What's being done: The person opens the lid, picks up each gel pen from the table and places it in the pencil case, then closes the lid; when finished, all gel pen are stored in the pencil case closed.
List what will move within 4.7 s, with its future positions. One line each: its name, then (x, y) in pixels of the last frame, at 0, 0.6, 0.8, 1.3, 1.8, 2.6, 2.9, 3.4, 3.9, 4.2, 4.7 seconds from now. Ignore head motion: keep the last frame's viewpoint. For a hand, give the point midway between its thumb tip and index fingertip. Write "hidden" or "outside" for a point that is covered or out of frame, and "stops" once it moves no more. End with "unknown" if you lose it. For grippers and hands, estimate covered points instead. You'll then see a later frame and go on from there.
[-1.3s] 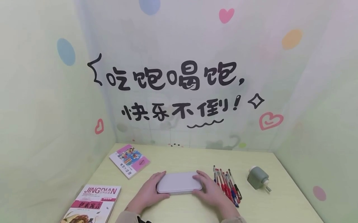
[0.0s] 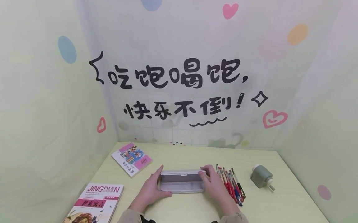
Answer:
pale lavender pencil case: (182, 183) (182, 179) (183, 177) stops
black gel pen: (238, 183) (238, 183) (238, 183) (238, 183) (238, 183) (238, 183) (237, 182) (237, 181) (217, 170) (194, 172) (178, 177)
right hand: (201, 171) (202, 162) (201, 159) (200, 158) (220, 170) (243, 189) (242, 189) (243, 188) (223, 177) (201, 178) (186, 180)

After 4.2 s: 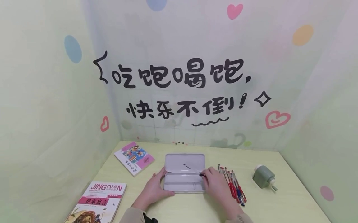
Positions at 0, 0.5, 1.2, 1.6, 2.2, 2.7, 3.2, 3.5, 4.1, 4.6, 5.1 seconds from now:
black gel pen: (196, 172) (181, 177) (181, 179) stops
red gel pen: hidden (237, 187) (237, 187) (237, 187) (237, 187) (237, 187) (237, 185) (237, 185) (236, 185) (235, 181) (207, 175)
right hand: (204, 178) (189, 179) (186, 181) (196, 174) (227, 177) (242, 185) (242, 188) (241, 189) (242, 189) (239, 184) (210, 179)

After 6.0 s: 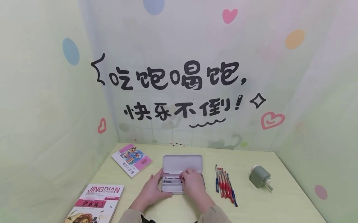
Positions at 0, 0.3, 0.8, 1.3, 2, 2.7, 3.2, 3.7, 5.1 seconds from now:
blue gel pen: (232, 190) (232, 190) (232, 190) (232, 190) (232, 188) (232, 187) (231, 187) (231, 187) (180, 176)
right hand: (181, 180) (181, 180) (190, 177) (209, 176) (228, 180) (232, 185) (234, 187) (233, 187) (181, 180)

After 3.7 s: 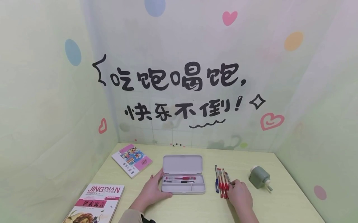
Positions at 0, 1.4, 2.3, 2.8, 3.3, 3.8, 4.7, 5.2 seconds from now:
blue gel pen: (231, 187) (180, 176) (179, 179) stops
red gel pen: (229, 187) (229, 187) (229, 187) (229, 187) (229, 187) (230, 187) (230, 185) (225, 181)
right hand: (233, 188) (181, 180) (179, 181) (204, 177) (225, 180) (232, 187) (234, 191) (229, 184)

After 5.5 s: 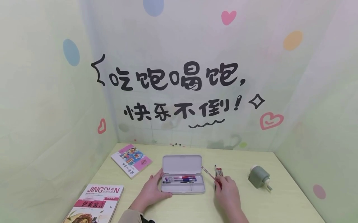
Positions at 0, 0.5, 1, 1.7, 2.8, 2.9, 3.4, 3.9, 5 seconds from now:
red gel pen: (213, 177) (189, 178) (179, 178) (179, 180) stops
right hand: (216, 182) (194, 182) (184, 182) (180, 184) (206, 179) (211, 179) (226, 184) stops

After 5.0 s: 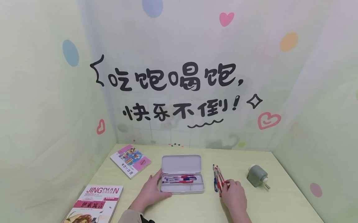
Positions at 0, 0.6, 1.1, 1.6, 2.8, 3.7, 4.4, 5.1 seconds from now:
red gel pen: (222, 181) (205, 177) (190, 178) (181, 178) stops
right hand: (227, 185) (209, 181) (195, 182) (188, 183) (188, 182) (219, 179) (221, 185) (222, 190)

